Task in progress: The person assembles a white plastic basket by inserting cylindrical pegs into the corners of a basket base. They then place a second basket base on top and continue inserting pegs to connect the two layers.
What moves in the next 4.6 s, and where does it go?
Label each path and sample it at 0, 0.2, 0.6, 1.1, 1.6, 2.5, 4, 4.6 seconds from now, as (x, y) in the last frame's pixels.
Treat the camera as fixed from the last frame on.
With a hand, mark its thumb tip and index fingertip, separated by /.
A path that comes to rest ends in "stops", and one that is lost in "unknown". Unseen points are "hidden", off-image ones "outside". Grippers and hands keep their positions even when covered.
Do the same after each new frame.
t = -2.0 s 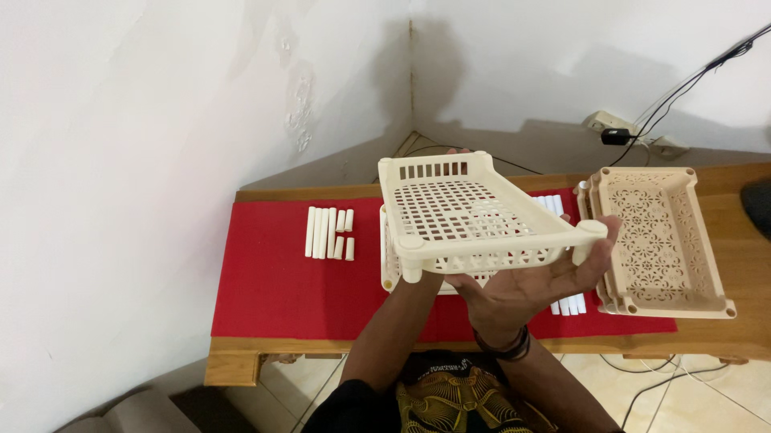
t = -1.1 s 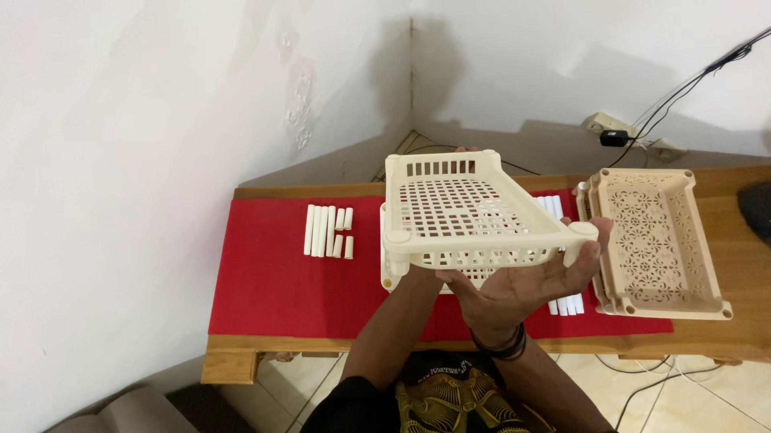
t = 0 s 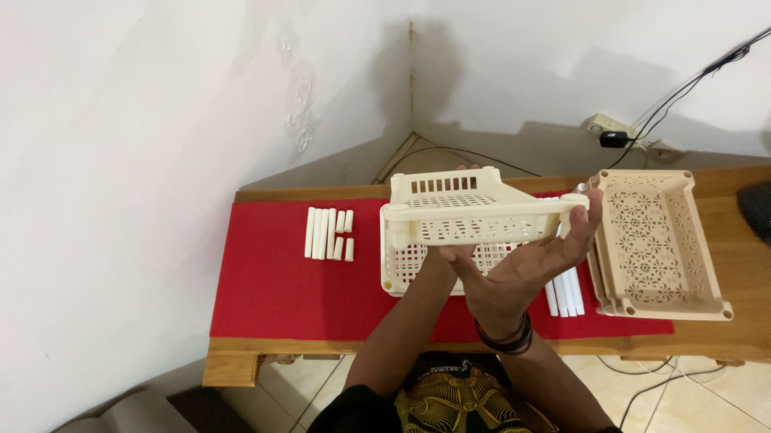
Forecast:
cream lattice plastic basket: (467, 210) (469, 212) (465, 247) (471, 253) (467, 251) (488, 238) (500, 251) (469, 271)
left hand: (433, 192)/(464, 170) (428, 194)/(458, 168) (409, 224)/(439, 202) (428, 238)/(459, 222) (421, 235)/(452, 214) (388, 227)/(389, 211) (383, 265)/(460, 252) (393, 235)/(396, 257)
right hand: (444, 254)/(578, 217) (453, 253)/(584, 218) (462, 297)/(579, 262) (463, 289)/(566, 249) (470, 289)/(570, 247) (598, 240)/(570, 206) (473, 227)/(439, 214) (525, 244)/(484, 223)

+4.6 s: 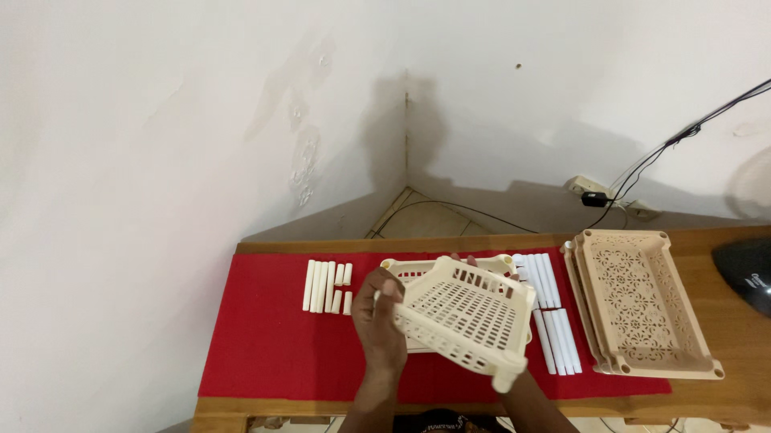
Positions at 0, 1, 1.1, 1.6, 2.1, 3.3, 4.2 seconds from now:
cream lattice plastic basket: (464, 315) (459, 311) (460, 307) (457, 308) (457, 310) (457, 300) (451, 292)
left hand: (391, 281)/(394, 302) (367, 264)/(397, 262) (370, 267)/(400, 269) (371, 278)/(391, 279) (374, 280)/(384, 277) (375, 273)/(377, 258) (371, 265)/(372, 249)
right hand: (516, 288)/(476, 267) (550, 307)/(530, 272) (552, 308)/(531, 272) (546, 302)/(529, 269) (536, 303)/(528, 269) (536, 295)/(531, 261) (528, 285)/(521, 253)

